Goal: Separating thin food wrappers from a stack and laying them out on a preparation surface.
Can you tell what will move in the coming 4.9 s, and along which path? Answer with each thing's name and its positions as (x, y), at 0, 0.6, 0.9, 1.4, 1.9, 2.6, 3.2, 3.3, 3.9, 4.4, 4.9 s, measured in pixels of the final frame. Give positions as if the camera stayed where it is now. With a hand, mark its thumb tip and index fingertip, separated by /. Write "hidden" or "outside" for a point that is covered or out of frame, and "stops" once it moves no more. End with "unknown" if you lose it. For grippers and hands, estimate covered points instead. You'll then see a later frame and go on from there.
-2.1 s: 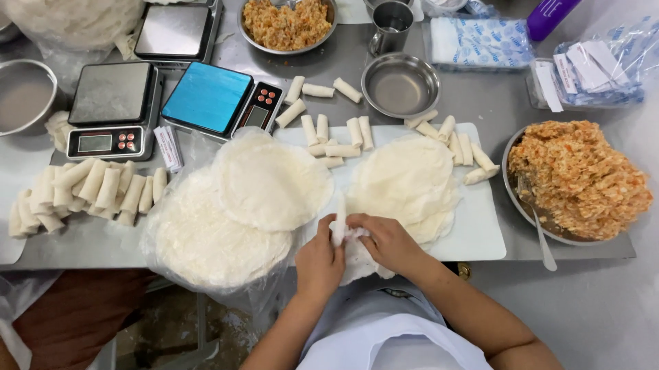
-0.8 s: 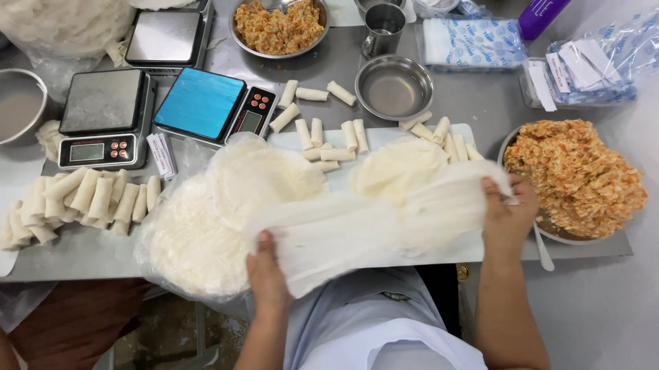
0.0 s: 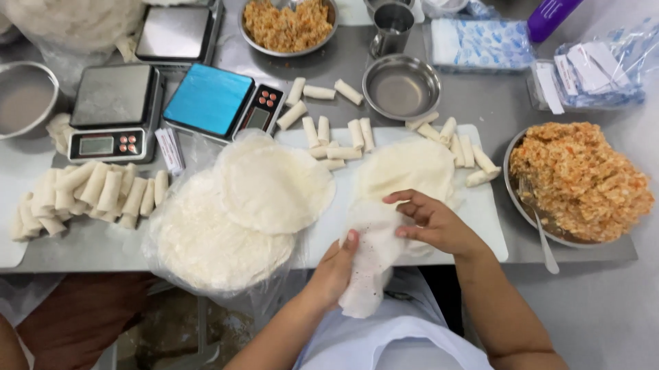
thin round white wrapper: (369, 252) (421, 195) stops
thin bunch of round white wrappers: hidden (304, 199) (351, 240) (357, 203) (361, 208) (360, 208) (358, 211) (356, 211) (358, 218) (361, 224) (361, 233)
left hand: (352, 230)/(380, 233) (285, 198)/(285, 196) (297, 218)/(311, 223) (320, 239)/(329, 231) (334, 243)/(329, 230) (337, 246)/(332, 243) (332, 245)/(327, 234) (337, 246)/(334, 233) (335, 252)/(339, 240) (340, 246)/(342, 234) (337, 245)/(343, 233)
right hand: (395, 232)/(384, 203) (329, 225)/(334, 174) (356, 219)/(347, 179) (333, 225)/(333, 227) (342, 236)/(345, 241) (343, 241)/(346, 241) (352, 235)/(355, 240) (338, 251)/(348, 245) (354, 245)/(353, 245) (352, 248)/(349, 239) (354, 240)/(356, 235)

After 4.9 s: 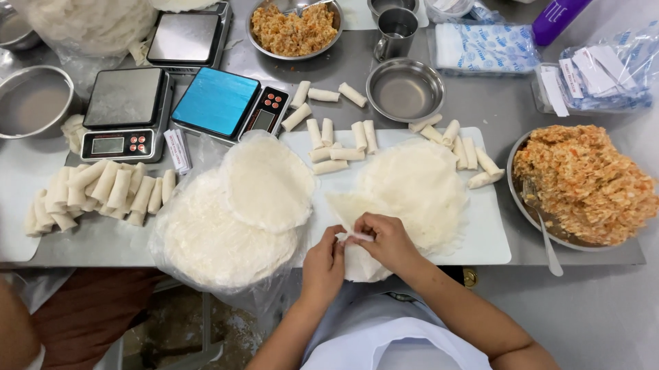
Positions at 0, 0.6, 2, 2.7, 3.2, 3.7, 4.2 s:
thin round white wrapper: hidden hidden (379, 224) (448, 208) (437, 198) (416, 199) (416, 199)
thin bunch of round white wrappers: (362, 232) (365, 250) (347, 234) (302, 236) (348, 210) (346, 210) (340, 216)
left hand: (338, 244)/(345, 233) (343, 242)/(338, 225) (328, 224)/(331, 217) (253, 224)/(269, 208) (294, 231)/(320, 238) (327, 251)/(331, 241) (340, 258)/(331, 245)
right hand: (355, 240)/(358, 235) (350, 237)/(359, 234) (390, 214)/(400, 212) (468, 202)/(483, 201) (474, 178)/(485, 155) (343, 249)/(348, 249) (342, 254)/(340, 250)

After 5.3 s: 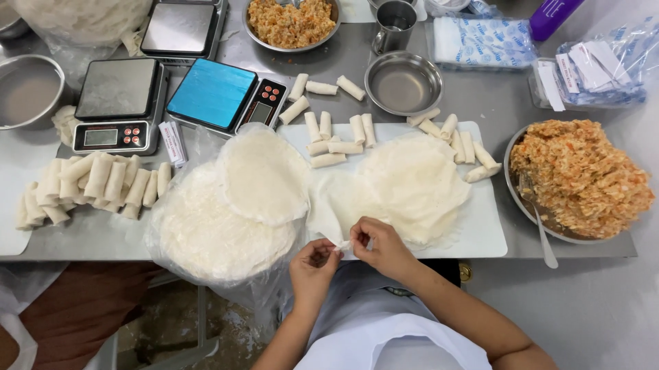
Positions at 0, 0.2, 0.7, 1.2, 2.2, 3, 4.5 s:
thin bunch of round white wrappers: (338, 211) (338, 211) (333, 216) (335, 219) (359, 242) (347, 210) (352, 241)
left hand: (337, 250)/(334, 244) (335, 255)/(336, 247) (338, 252)/(337, 240) (325, 242)/(331, 245) (335, 253)/(336, 240) (328, 246)/(326, 231) (318, 248)/(325, 230)
right hand: (355, 243)/(354, 245) (351, 246)/(355, 248) (347, 250)/(350, 242) (355, 231)/(364, 238) (380, 236)/(369, 240) (358, 228)/(353, 226) (379, 222)/(360, 217)

